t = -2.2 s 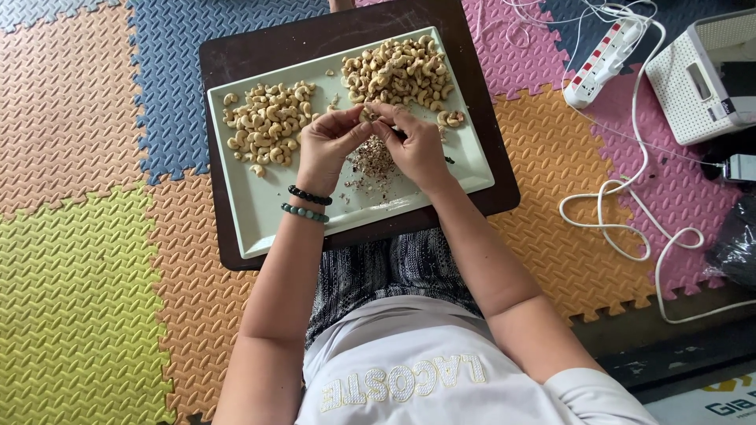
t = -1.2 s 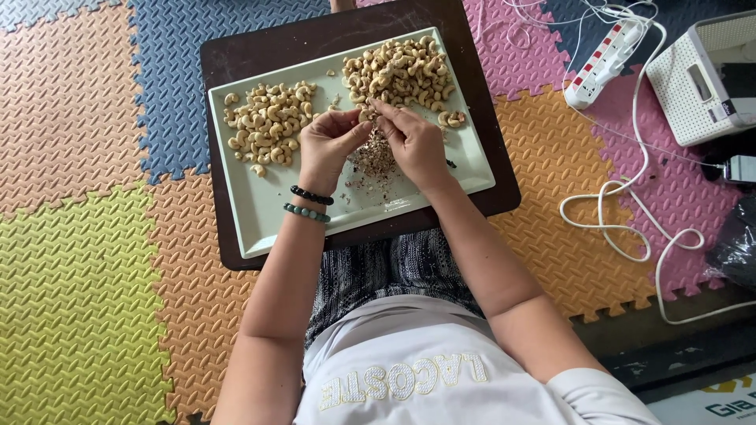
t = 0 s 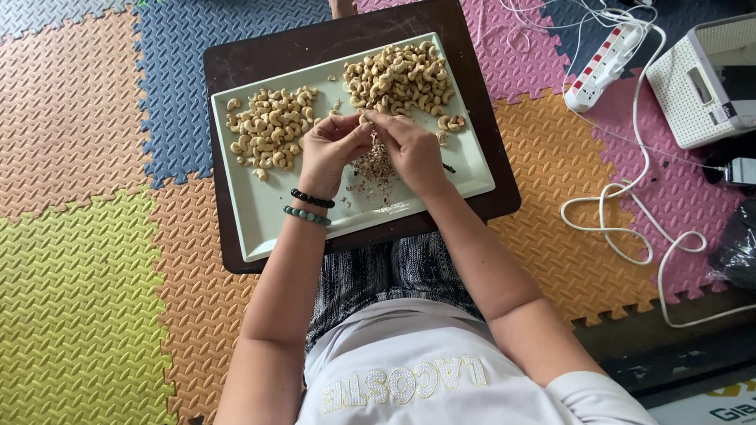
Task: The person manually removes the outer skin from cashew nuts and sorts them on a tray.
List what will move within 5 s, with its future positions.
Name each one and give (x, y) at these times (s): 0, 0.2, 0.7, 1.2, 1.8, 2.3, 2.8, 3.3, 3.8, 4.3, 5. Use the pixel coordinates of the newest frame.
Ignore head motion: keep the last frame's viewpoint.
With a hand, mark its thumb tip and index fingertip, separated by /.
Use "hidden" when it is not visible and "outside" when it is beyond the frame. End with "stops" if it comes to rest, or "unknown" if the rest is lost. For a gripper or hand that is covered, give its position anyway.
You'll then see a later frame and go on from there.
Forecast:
small black-handled knife: (398, 142) (398, 142) (442, 117) (421, 119) (424, 121) (405, 134) (406, 135) (401, 139) stops
cashew nut: (364, 119) (365, 119) (305, 99) hidden hidden hidden hidden hidden hidden hidden hidden
left hand: (368, 125)/(360, 119) (368, 125)/(360, 119) (309, 110)/(296, 92) (350, 121)/(353, 115) (359, 109)/(370, 104) (367, 122)/(362, 104) (368, 125)/(366, 110) (356, 116)/(360, 106) (356, 117)/(357, 106) (366, 127)/(358, 106) (369, 127)/(361, 109)
right hand: (377, 128)/(369, 116) (382, 129)/(371, 113) (424, 97)/(437, 61) (415, 113)/(412, 74) (413, 99)/(419, 72) (380, 122)/(375, 108) (379, 119)/(375, 114) (379, 126)/(375, 121) stops

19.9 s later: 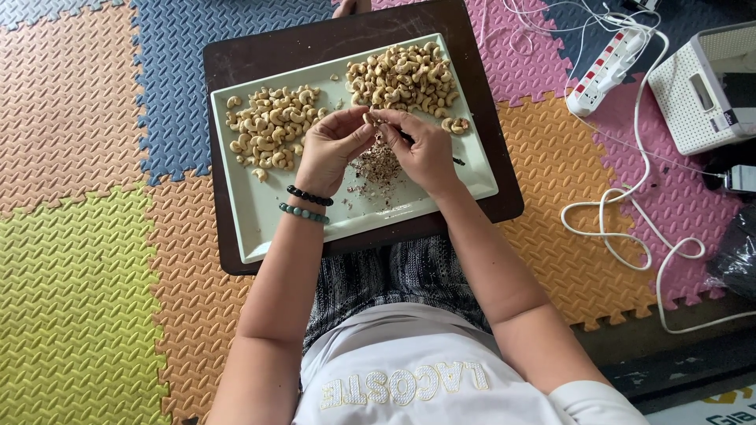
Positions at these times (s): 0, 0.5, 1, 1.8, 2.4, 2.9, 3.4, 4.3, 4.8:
left hand: (369, 126)/(363, 109) (374, 128)/(366, 114) (378, 133)/(368, 115) (378, 134)/(362, 90) (369, 126)/(365, 110) (366, 121)/(363, 114) (366, 122)/(366, 117) (372, 125)/(368, 112) (374, 128)/(371, 110)

